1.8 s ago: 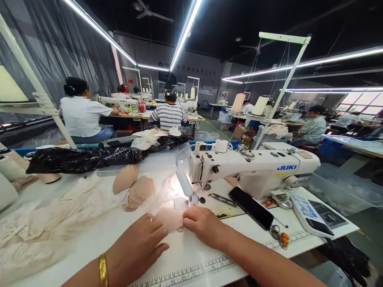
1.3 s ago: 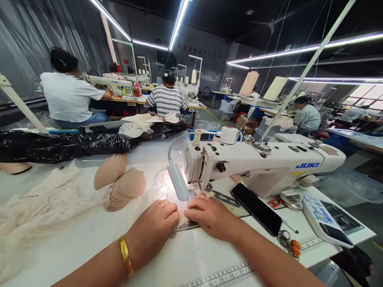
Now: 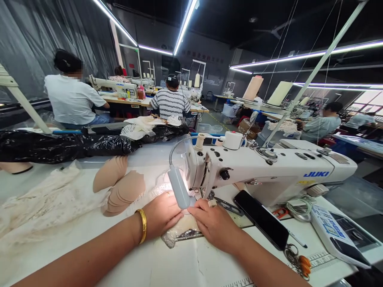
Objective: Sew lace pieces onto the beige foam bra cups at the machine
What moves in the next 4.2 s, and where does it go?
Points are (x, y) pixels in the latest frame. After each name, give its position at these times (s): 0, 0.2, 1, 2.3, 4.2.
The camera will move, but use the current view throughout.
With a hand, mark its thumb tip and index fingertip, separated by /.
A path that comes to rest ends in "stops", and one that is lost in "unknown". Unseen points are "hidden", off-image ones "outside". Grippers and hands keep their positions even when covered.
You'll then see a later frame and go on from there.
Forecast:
beige foam bra cup with lace: (174, 203) (173, 199) (167, 189) outside outside
left hand: (181, 210)/(184, 213) (180, 210)/(184, 212) (179, 205)/(181, 212) outside/(168, 274) unknown

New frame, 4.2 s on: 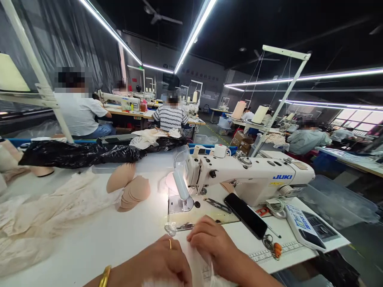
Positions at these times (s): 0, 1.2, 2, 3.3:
beige foam bra cup with lace: (194, 263) (187, 227) (184, 221) (182, 213)
right hand: (191, 241)/(184, 246) (196, 209)/(188, 211) (200, 210)/(189, 211) (201, 202)/(195, 204)

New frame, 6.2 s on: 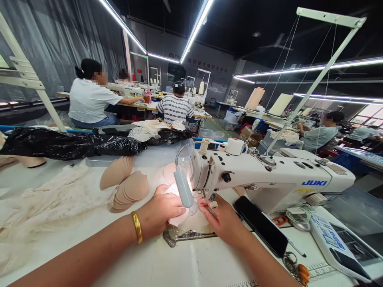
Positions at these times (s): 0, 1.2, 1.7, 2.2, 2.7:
beige foam bra cup with lace: (178, 207) (178, 204) (172, 192) (165, 196) (169, 207)
left hand: (170, 216)/(185, 214) (180, 224)/(176, 226) unknown
right hand: (204, 206)/(199, 205) (197, 221)/(190, 225) (198, 217)/(191, 219) (198, 216)/(190, 215) (197, 216)/(191, 214)

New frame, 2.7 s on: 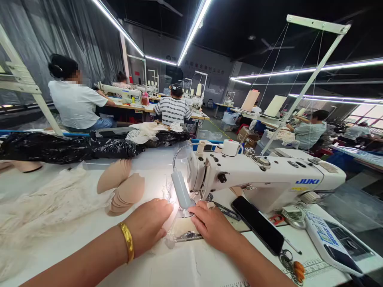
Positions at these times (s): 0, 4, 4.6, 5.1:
beige foam bra cup with lace: (168, 209) (74, 266) (74, 266) hidden
cream lace piece: hidden (161, 250) (162, 277) outside
black thread snips: (228, 212) (214, 252) (226, 220) (226, 220)
right hand: (195, 218)/(189, 216) (213, 257)/(212, 258) (177, 255)/(173, 257) (176, 278)/(172, 259)

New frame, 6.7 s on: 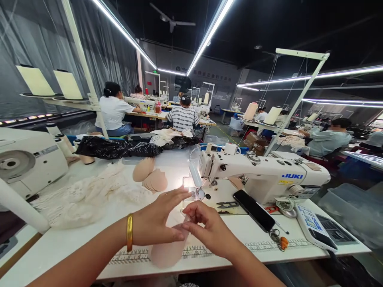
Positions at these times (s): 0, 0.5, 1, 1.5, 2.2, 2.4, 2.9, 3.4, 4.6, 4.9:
cream lace piece: (169, 242) (168, 187) (188, 198) (190, 200) (191, 201) (191, 200) (187, 191) (182, 185) (180, 181) (186, 205)
beige foam bra cup: (168, 246) (168, 187) (188, 197) (190, 198) (190, 199) (191, 198) (190, 191) (187, 187) (182, 182) (186, 205)
left hand: (179, 233)/(185, 206) (159, 198)/(160, 204) (183, 202)/(184, 209) (184, 198)/(185, 206) (190, 200)/(195, 202) (192, 200)/(196, 202) (194, 195)/(195, 197) (194, 193)/(196, 196) (187, 187)/(193, 189) (193, 232)/(199, 222)
right hand: (185, 223)/(185, 215) (190, 203)/(182, 199) (201, 203)/(194, 207) (204, 204)/(194, 201) (205, 205)/(196, 205) (205, 205)/(198, 206) (205, 203)/(199, 201) (206, 201)/(200, 202) (205, 202)/(198, 200) (193, 202)/(193, 194)

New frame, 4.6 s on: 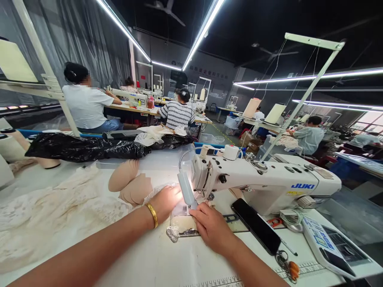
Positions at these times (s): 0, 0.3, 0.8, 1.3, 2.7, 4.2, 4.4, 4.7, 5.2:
cream lace piece: (169, 191) (173, 228) (161, 273) (171, 269) (191, 248) (185, 237) (185, 234) (186, 223) (189, 222)
beige foam bra cup: (171, 193) (173, 230) outside (170, 279) (190, 229) (186, 222) (186, 220) (185, 213) (187, 214)
left hand: (177, 200)/(184, 202) (179, 279)/(188, 257) outside/(177, 260) (164, 242)/(172, 236) (174, 245)/(180, 250) (179, 227)/(178, 230) (178, 225)/(179, 227) (180, 218)/(183, 220) (176, 216)/(180, 218)
right hand: (199, 219)/(189, 217) (181, 227)/(183, 212) (179, 271)/(176, 239) (182, 265)/(192, 227) (202, 217)/(192, 221) (202, 218)/(193, 226) (205, 217)/(194, 221) (208, 208)/(198, 206) (204, 213)/(197, 211)

